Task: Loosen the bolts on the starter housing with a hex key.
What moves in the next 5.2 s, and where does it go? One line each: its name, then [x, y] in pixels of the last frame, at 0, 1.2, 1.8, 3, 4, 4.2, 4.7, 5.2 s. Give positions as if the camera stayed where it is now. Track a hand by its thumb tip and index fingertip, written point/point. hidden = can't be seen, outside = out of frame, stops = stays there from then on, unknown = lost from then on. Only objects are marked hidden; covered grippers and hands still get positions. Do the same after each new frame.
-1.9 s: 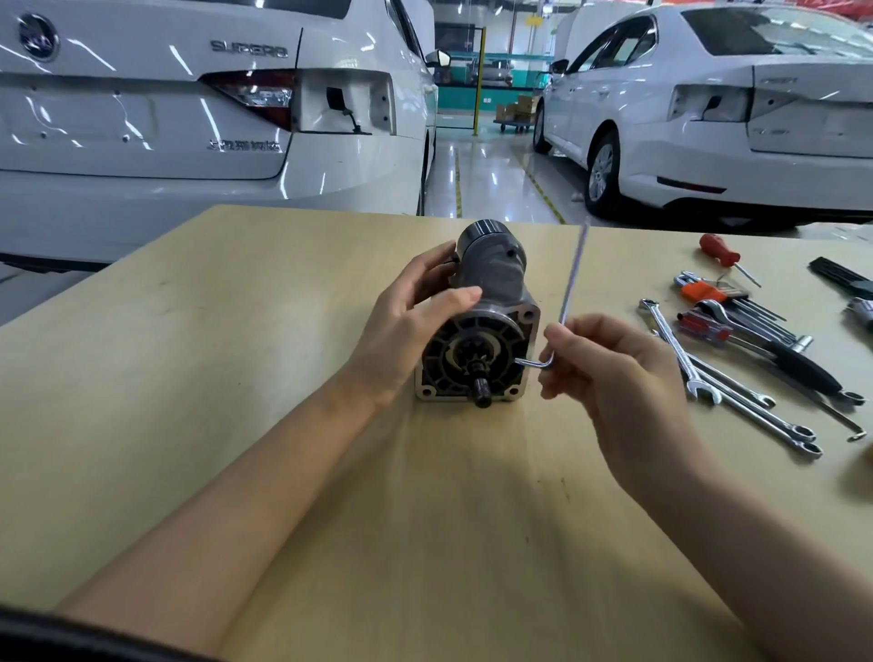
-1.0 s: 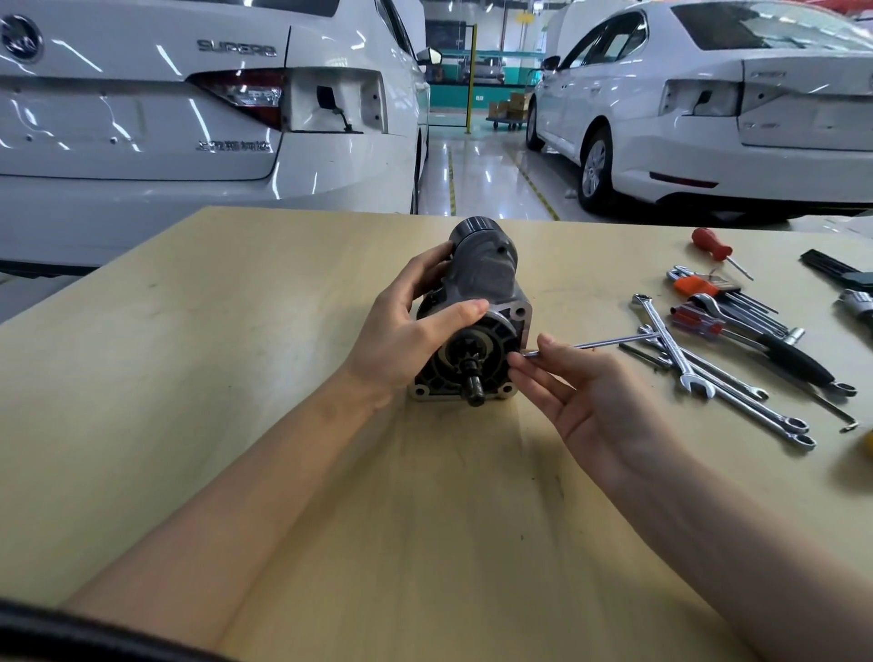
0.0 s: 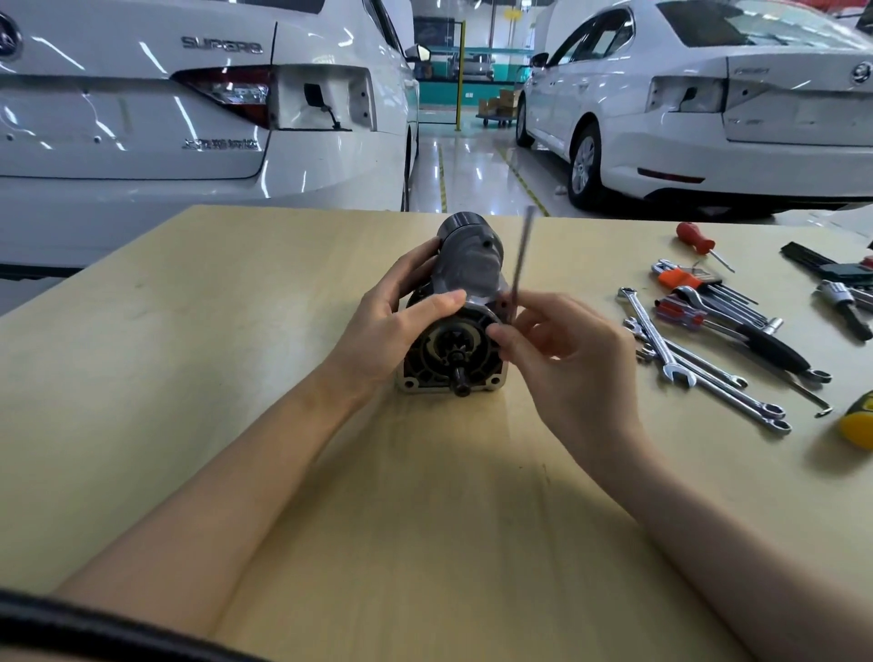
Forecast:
long silver L-shaped hex key: [518, 273] [523, 273] [556, 335] [555, 285] [573, 339] [574, 339] [564, 356] [572, 316]
left hand: [458, 288]/[449, 241] [422, 268]/[446, 253] [476, 312]/[455, 274] [473, 307]/[454, 284] stops
right hand: [498, 326]/[500, 298] [515, 309]/[499, 295] [532, 347]/[529, 338] [519, 312]/[516, 299] [532, 346]/[542, 331] [529, 346]/[542, 328] [524, 353]/[534, 340] [527, 322]/[537, 315]

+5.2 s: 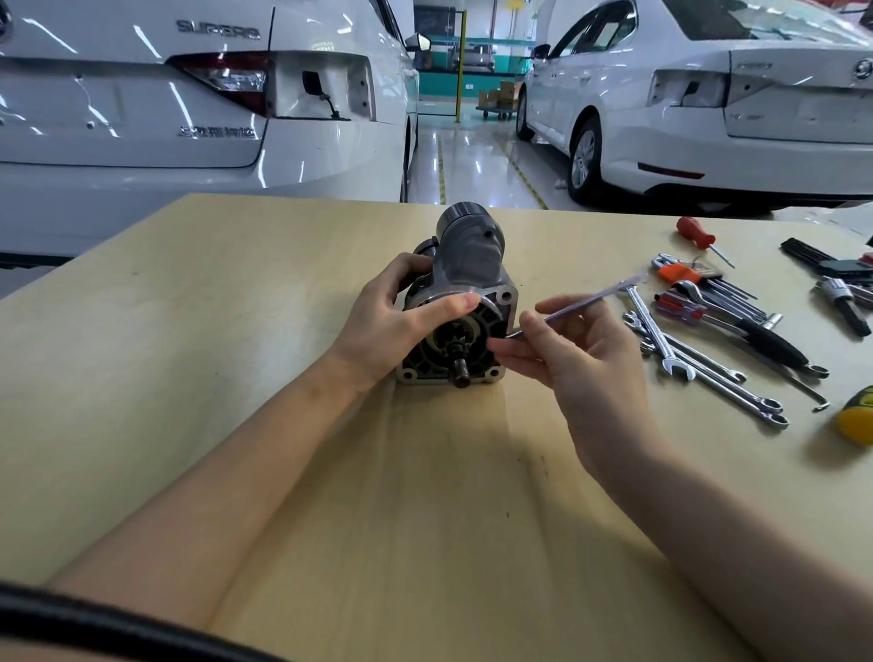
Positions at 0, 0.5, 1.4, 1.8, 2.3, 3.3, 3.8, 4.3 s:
long silver L-shaped hex key: [573, 307] [424, 320] [563, 326] [567, 330] [574, 305] [425, 337] [558, 333] [552, 344]
left hand: [470, 298]/[452, 277] [352, 242]/[437, 268] [454, 283]/[450, 277] [460, 283]/[451, 275] [458, 283]/[454, 274] [369, 227]/[444, 272] [392, 234]/[447, 272] [392, 236]/[447, 271]
right hand: [527, 313]/[537, 306] [489, 336]/[445, 301] [539, 335]/[551, 331] [536, 329]/[542, 330] [534, 317]/[544, 322] [479, 338]/[450, 323] [537, 340]/[540, 334] [525, 346]/[523, 337]

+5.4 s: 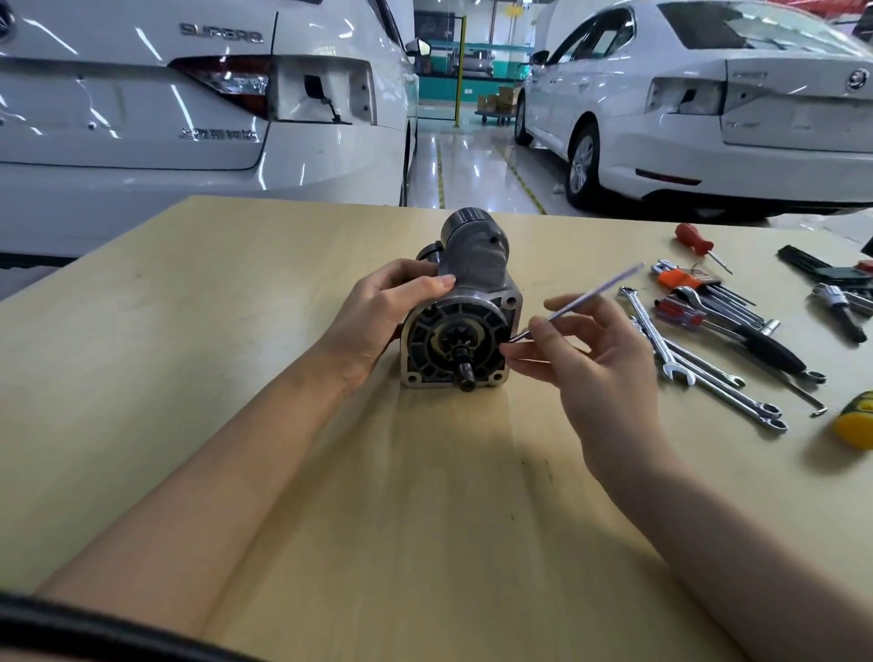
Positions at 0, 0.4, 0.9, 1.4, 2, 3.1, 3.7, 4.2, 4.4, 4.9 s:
long silver L-shaped hex key: [573, 303] [515, 267] [428, 344] [565, 339] [544, 355] [473, 276] [441, 321] [571, 321] [569, 326] [568, 342]
left hand: [448, 281]/[451, 275] [405, 243]/[453, 273] [378, 235]/[447, 275] [464, 284]/[451, 279] [461, 285]/[452, 279] [383, 230]/[449, 274] [398, 235]/[449, 277] [404, 239]/[451, 275] stops
right hand: [538, 321]/[546, 309] [512, 316]/[514, 253] [497, 356]/[445, 323] [543, 357]/[553, 334] [530, 364]/[542, 347] [509, 323]/[488, 275] [485, 348]/[460, 326] [552, 329]/[555, 326] [548, 334]/[553, 327] [537, 347]/[537, 339]

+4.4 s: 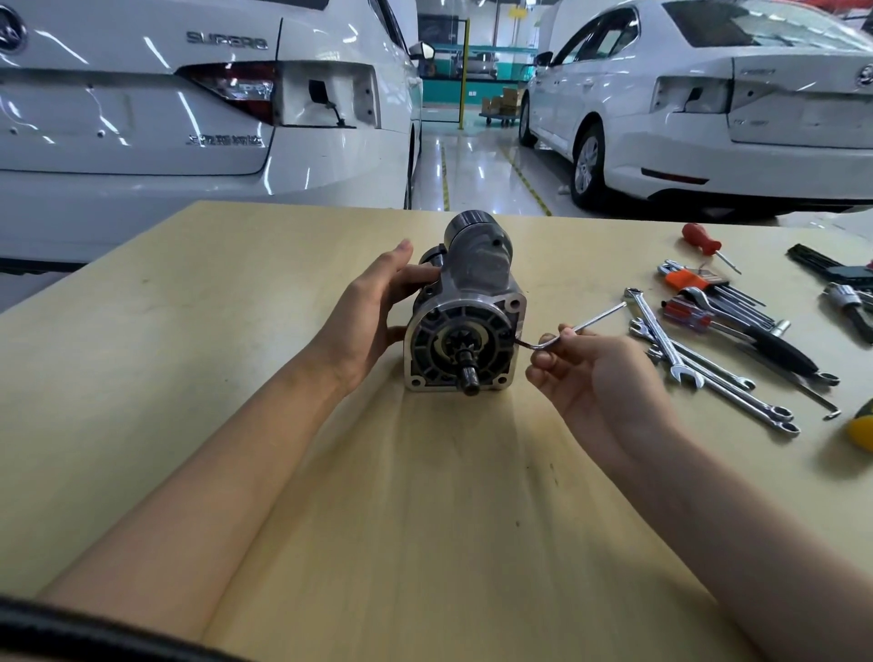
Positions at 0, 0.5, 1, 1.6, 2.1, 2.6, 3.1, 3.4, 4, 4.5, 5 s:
long silver L-shaped hex key: [574, 329] [573, 346] [578, 340] [571, 334] [433, 339] [568, 285] [570, 343] [573, 339] [543, 358] [576, 331] [439, 325]
left hand: [407, 244]/[455, 277] [407, 245]/[455, 278] [439, 271]/[459, 278] [450, 283]/[454, 279] [388, 237]/[449, 277] [391, 235]/[452, 279] [451, 284]/[452, 281] [451, 286]/[451, 279] [453, 286]/[454, 281] [453, 285]/[454, 279] [380, 234]/[449, 278]
right hand: [553, 338]/[558, 331] [542, 350]/[541, 342] [544, 339]/[548, 338] [540, 334]/[537, 341] [503, 357]/[449, 320] [541, 314]/[532, 304] [540, 357]/[554, 334] [543, 345]/[552, 331] [527, 360]/[544, 346] [534, 328]/[555, 319] [496, 345]/[462, 314]

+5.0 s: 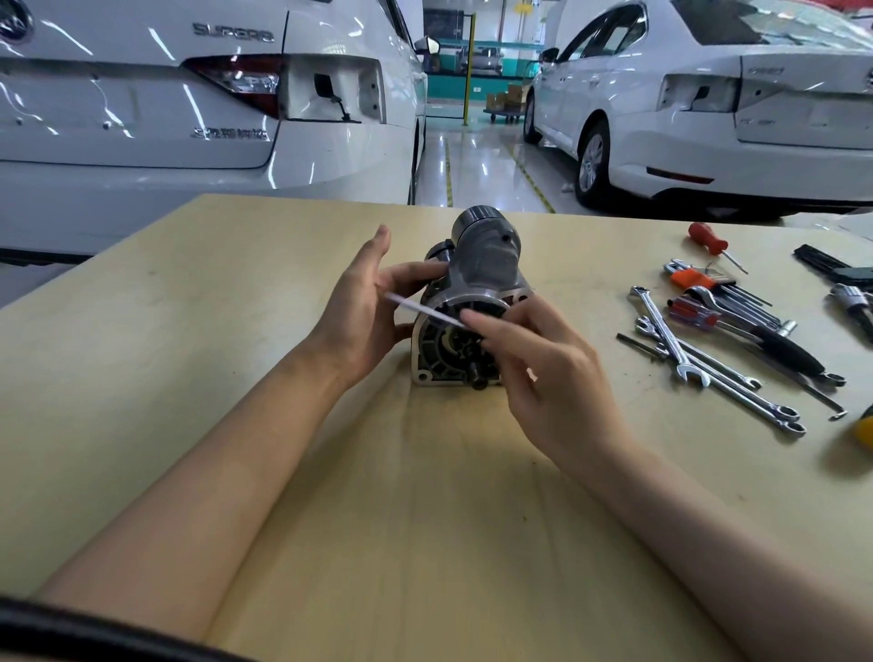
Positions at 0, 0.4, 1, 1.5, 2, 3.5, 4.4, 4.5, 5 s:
long silver L-shaped hex key: [446, 319] [591, 323] [582, 333] [584, 332] [581, 327] [579, 327] [583, 295] [500, 275] [442, 342]
left hand: [388, 228]/[457, 273] [449, 271]/[464, 278] [455, 280]/[458, 276] [457, 280]/[459, 275] [455, 280]/[459, 274] [452, 280]/[456, 274] [455, 278]/[458, 273] [452, 276]/[459, 275] [402, 240]/[456, 271]
right hand: [503, 341]/[469, 309] [563, 330]/[572, 315] [553, 331]/[558, 332] [557, 331]/[564, 332] [558, 325]/[562, 326] [550, 336]/[559, 323] [539, 317]/[548, 302] [511, 329]/[497, 293] [504, 348]/[476, 328]

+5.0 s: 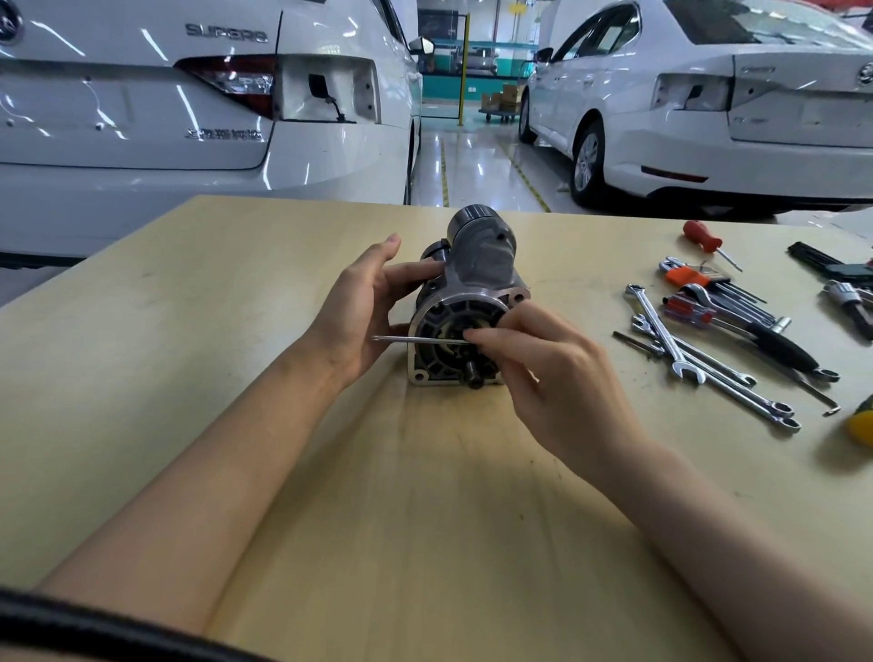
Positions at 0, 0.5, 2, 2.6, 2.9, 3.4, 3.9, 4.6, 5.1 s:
long silver L-shaped hex key: [439, 341] [575, 318] [580, 290] [440, 334] [579, 308] [573, 327] [576, 328] [466, 298] [553, 268]
left hand: [398, 240]/[452, 270] [445, 260]/[464, 272] [455, 277]/[457, 272] [373, 225]/[452, 272] [450, 283]/[461, 274] [452, 285]/[462, 274] [451, 281]/[461, 273] [424, 241]/[458, 271] [415, 246]/[460, 272]
right hand: [502, 347]/[473, 328] [548, 335]/[559, 325] [528, 316]/[547, 307] [499, 338]/[479, 325] [555, 330]/[560, 326] [539, 343]/[549, 330] [538, 341]/[551, 328] [502, 332]/[493, 321] [540, 311]/[541, 312]

